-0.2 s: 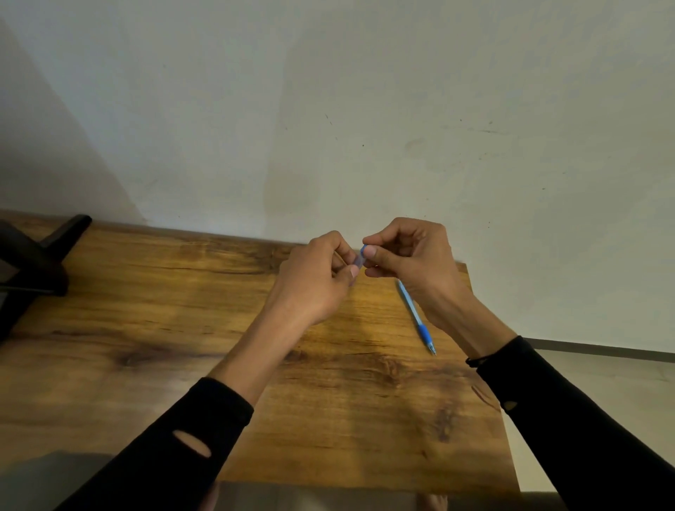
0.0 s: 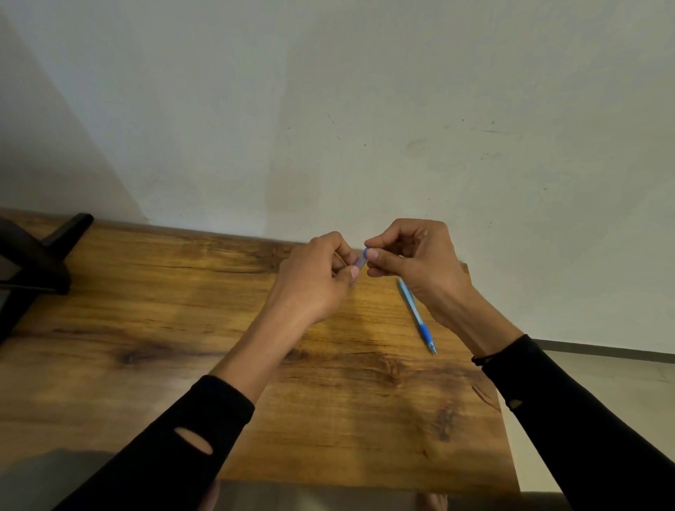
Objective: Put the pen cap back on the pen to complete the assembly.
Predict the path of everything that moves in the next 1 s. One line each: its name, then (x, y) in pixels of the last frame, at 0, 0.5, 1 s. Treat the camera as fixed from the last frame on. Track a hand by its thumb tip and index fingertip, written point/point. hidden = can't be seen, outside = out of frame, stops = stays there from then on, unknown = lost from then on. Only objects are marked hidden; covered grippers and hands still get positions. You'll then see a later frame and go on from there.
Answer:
translucent pen cap with blue tip: (362, 259) (355, 264) (370, 282)
left hand: (357, 267)/(355, 264) (358, 263)/(353, 260) (354, 245)/(350, 242)
right hand: (368, 255)/(371, 252) (356, 268)/(359, 247) (367, 313)/(371, 259)

